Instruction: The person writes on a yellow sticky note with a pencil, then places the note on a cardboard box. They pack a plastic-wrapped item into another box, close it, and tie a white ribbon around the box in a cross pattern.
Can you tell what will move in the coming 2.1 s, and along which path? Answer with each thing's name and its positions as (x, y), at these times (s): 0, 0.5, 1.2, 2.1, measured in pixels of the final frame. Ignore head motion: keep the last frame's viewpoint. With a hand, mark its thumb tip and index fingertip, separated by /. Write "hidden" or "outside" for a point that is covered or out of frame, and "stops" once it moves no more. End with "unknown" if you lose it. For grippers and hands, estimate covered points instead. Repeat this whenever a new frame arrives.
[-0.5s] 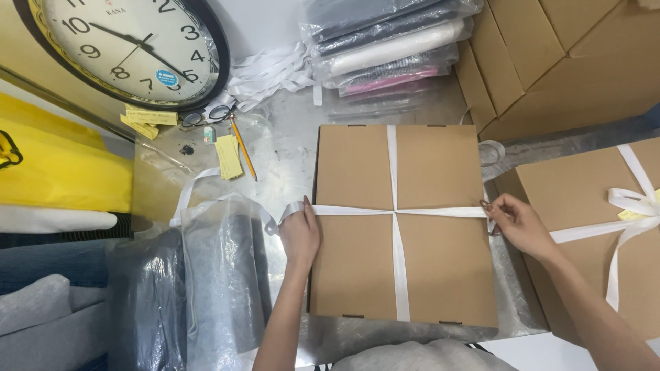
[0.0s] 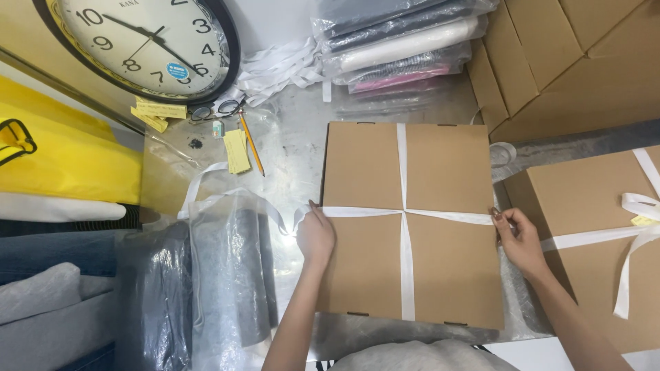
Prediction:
left hand: (312, 206)/(317, 209) (316, 202)/(321, 212) (325, 205)/(326, 199) (311, 198)/(313, 194)
right hand: (496, 214)/(498, 227) (498, 214)/(494, 221) (496, 214)/(491, 221) (496, 204)/(492, 208)

